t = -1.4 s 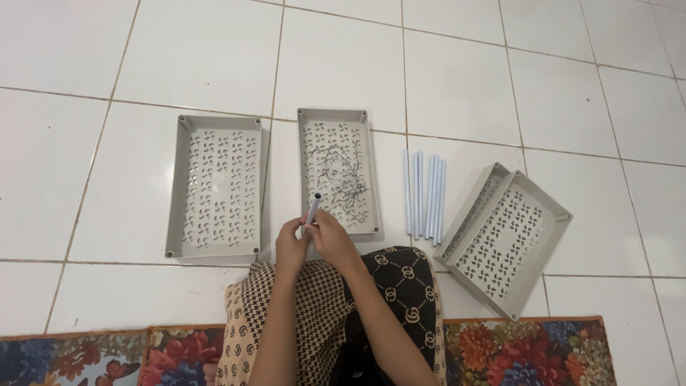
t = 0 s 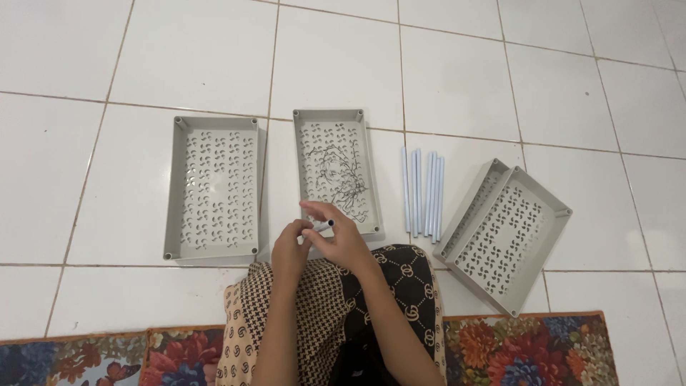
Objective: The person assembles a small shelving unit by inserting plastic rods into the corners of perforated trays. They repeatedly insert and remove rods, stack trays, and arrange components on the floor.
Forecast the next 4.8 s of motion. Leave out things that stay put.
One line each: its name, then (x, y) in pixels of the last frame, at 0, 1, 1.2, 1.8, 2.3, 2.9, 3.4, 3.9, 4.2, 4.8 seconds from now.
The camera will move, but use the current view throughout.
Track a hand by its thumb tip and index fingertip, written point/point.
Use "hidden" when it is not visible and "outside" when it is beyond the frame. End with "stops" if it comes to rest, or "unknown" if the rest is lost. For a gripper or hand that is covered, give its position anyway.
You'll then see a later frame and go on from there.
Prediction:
gray perforated tray with black wire ties: (334, 175) (334, 177) (336, 175) (335, 174) (339, 172) (348, 177) (349, 187) (342, 199) (337, 194) (339, 183)
light blue plastic rod: (318, 228) (315, 222) (308, 222) (306, 226) (308, 223) (305, 223) (294, 222) stops
left hand: (312, 235)/(308, 226) (310, 232)/(306, 218) (310, 232)/(308, 220) (311, 231)/(304, 223) (307, 228)/(306, 222) (305, 230)/(301, 224) (336, 243)/(308, 240) (387, 221)/(389, 206) (378, 210)/(380, 190) (356, 250)/(361, 242)
right hand: (308, 232)/(306, 205) (313, 223)/(318, 205) (320, 224)/(313, 211) (309, 229)/(313, 218) (300, 221)/(310, 214) (303, 222)/(303, 215) (364, 214)/(364, 203) (395, 210)/(395, 201) (396, 213)/(395, 201) (382, 214)/(392, 197)

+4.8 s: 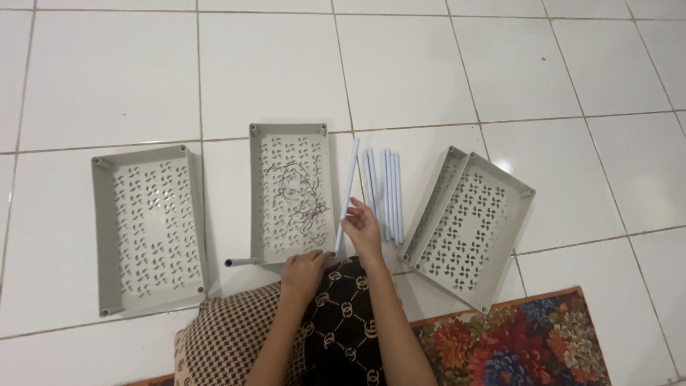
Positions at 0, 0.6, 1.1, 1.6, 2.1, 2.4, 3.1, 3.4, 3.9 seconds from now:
gray perforated tray with black wire ties: (292, 194) (274, 190) stops
light blue plastic rod: (347, 194) (318, 222) (319, 240) (311, 256) (316, 257) (321, 260) (314, 262) (303, 261) (309, 263)
left hand: (319, 262)/(325, 251) (303, 262)/(304, 251) (310, 260)/(307, 248) (311, 261)/(306, 251) (312, 259)/(312, 252) (320, 265)/(314, 250) (316, 261)/(315, 244) (312, 258)/(310, 245) (322, 263)/(318, 247)
right hand: (341, 219)/(350, 199) (315, 239)/(316, 227) (315, 247)/(316, 237) (308, 254)/(315, 246) (313, 260)/(316, 234) (311, 255)/(316, 249) (309, 258)/(322, 248) (313, 271)/(309, 251) (314, 263)/(314, 252)

